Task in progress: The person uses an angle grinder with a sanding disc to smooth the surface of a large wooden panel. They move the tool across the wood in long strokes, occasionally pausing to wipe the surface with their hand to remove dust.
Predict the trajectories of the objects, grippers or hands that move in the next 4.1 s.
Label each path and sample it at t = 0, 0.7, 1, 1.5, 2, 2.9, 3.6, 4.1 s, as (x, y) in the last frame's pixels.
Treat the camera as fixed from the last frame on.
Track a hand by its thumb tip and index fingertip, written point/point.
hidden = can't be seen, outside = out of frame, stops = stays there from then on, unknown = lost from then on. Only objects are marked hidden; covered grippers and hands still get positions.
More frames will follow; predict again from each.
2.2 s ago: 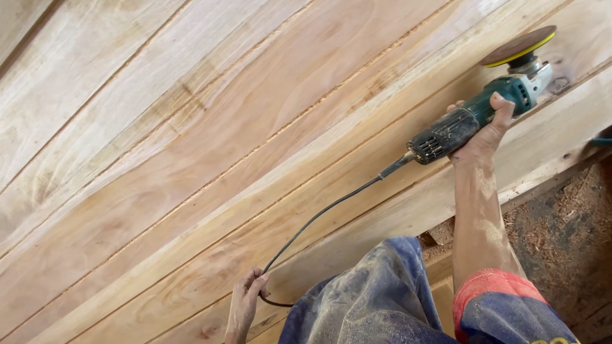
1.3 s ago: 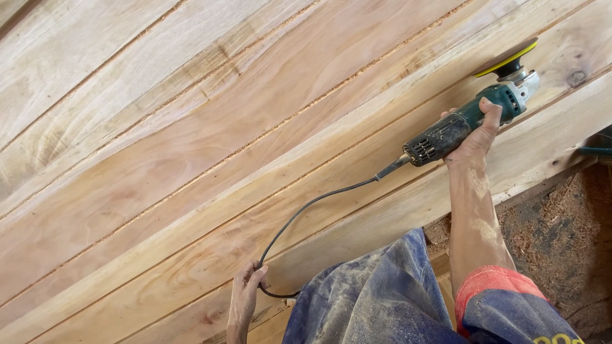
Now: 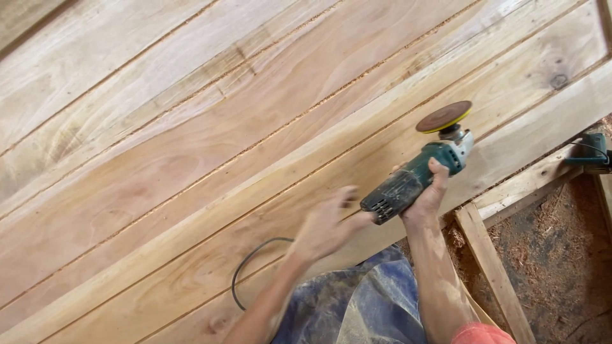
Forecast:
teal angle grinder with sanding disc: (424, 170) (432, 132) (429, 129) (423, 130) (407, 138) (340, 180) (330, 196) (408, 141)
black power cord: (249, 258) (264, 227) (260, 225) (258, 224) (247, 231) (204, 261) (244, 286) hidden
left hand: (378, 215)/(360, 188) (420, 169)/(401, 158) (412, 168)/(397, 159) (408, 170)/(393, 163) (384, 175)/(373, 168) (311, 220)/(314, 204) (305, 239)/(304, 217) (390, 179)/(377, 166)
right hand: (432, 155)/(415, 159) (440, 126)/(420, 131) (437, 125)/(415, 133) (432, 128)/(411, 135) (417, 134)/(398, 140) (349, 176)/(339, 181) (334, 189)/(321, 193) (416, 135)/(395, 142)

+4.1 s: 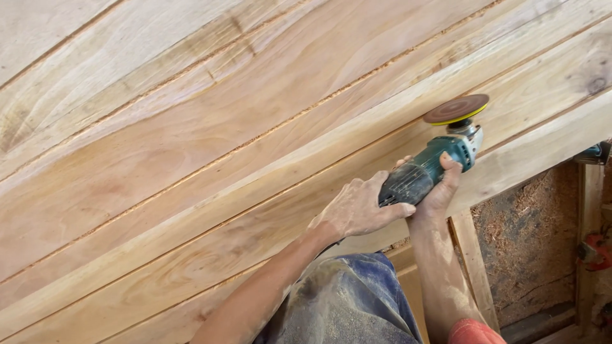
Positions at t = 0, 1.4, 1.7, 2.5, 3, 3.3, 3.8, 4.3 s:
teal angle grinder with sanding disc: (433, 161) (266, 250) (241, 265) (248, 291) (459, 237) (534, 217) outside outside
black power cord: hidden hidden hidden hidden (369, 325) (414, 297) (495, 290) (458, 225)
left hand: (411, 209)/(393, 181) (230, 305)/(241, 261) (192, 326)/(211, 282) outside/(224, 316) (310, 213)/(269, 203) (359, 209)/(339, 192) (459, 303)/(438, 291) (386, 321)/(383, 324)
right hand: (443, 154)/(415, 154) (275, 241)/(269, 236) (254, 255)/(248, 248) (254, 288)/(235, 288) (478, 225)/(454, 201) (554, 218)/(522, 197) outside outside

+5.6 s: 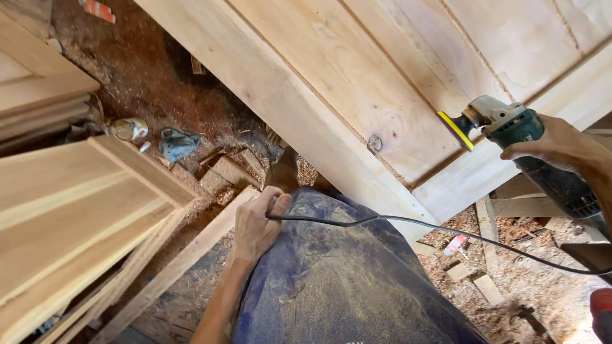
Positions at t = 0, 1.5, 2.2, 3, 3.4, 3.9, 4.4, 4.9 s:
teal angle grinder with sanding disc: (526, 145) (505, 105) (437, 12) outside outside outside outside outside
black power cord: (421, 223) (408, 197) (288, 115) (183, 39) (178, 46) (148, 26) outside outside
left hand: (286, 199)/(284, 202) (271, 189)/(272, 195) (155, 120)/(166, 136) (85, 93)/(101, 105) (74, 68)/(90, 88) (52, 57)/(65, 72) outside outside
right hand: (502, 155)/(512, 138) (481, 110)/(487, 101) (411, 24)/(423, 24) outside outside outside outside outside

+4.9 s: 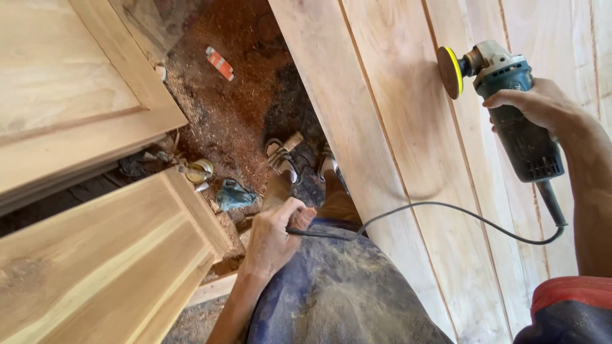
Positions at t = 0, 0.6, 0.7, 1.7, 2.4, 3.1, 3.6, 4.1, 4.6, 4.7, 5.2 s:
teal angle grinder with sanding disc: (512, 110) outside outside (498, 25) outside outside outside outside outside outside outside
black power cord: (430, 203) (334, 119) (322, 114) (399, 152) (388, 110) (381, 61) outside outside outside outside outside
left hand: (312, 212)/(304, 217) (199, 156)/(199, 170) (186, 147)/(187, 161) (268, 95)/(267, 105) (248, 65)/(262, 72) (251, 34)/(262, 39) outside outside outside outside outside
right hand: (488, 105)/(495, 102) outside/(465, 4) outside (476, 23)/(479, 24) outside outside outside outside outside outside outside

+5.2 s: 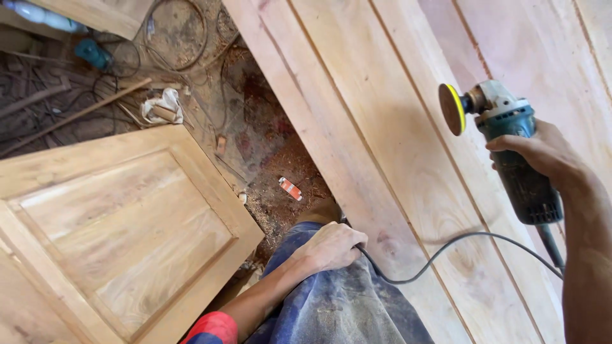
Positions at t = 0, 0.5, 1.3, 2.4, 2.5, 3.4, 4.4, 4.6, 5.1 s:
teal angle grinder with sanding disc: (512, 146) (464, 71) (455, 47) outside outside outside (448, 78) (440, 94) (461, 47)
black power cord: (459, 237) (418, 198) (400, 150) (357, 72) (355, 67) (352, 67) (358, 156) (347, 228) (371, 198)
left hand: (355, 251)/(360, 249) (305, 197)/(312, 198) (303, 176)/(305, 174) (277, 144)/(280, 143) (274, 144)/(277, 144) (273, 144)/(278, 142) (317, 149)/(321, 145) (367, 129)/(378, 126) (432, 128)/(435, 125)
right hand: (489, 146)/(494, 138) (441, 71)/(448, 70) (432, 52)/(445, 50) outside outside outside (436, 76)/(437, 87) (436, 90)/(425, 101) (484, 52)/(432, 35)

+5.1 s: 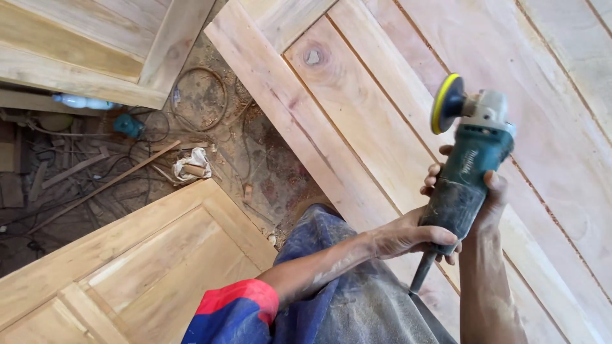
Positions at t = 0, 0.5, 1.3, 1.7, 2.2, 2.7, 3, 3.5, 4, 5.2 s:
teal angle grinder with sanding disc: (471, 167) (383, 132) (366, 125) (368, 121) (380, 139) (434, 163) (471, 196) (473, 238) (472, 264) hidden
black power cord: (413, 291) (409, 256) (422, 209) (423, 206) (390, 222) (404, 259) hidden hidden hidden (227, 180)
left hand: (459, 241)/(459, 229) (388, 126)/(366, 144) (372, 112)/(356, 116) (374, 109)/(359, 114) (390, 131)/(378, 137) (365, 117)/(363, 85) (373, 140)/(387, 109) (375, 69)/(377, 30) (398, 81)/(414, 41) (188, 83)/(183, 79)
right hand: (491, 175)/(443, 145) (368, 170)/(397, 153) (360, 153)/(378, 113) (360, 151)/(380, 114) (372, 169)/(393, 140) (402, 174)/(441, 169) (451, 195)/(466, 196) (461, 234)/(466, 227) (453, 263)/(465, 254) unknown

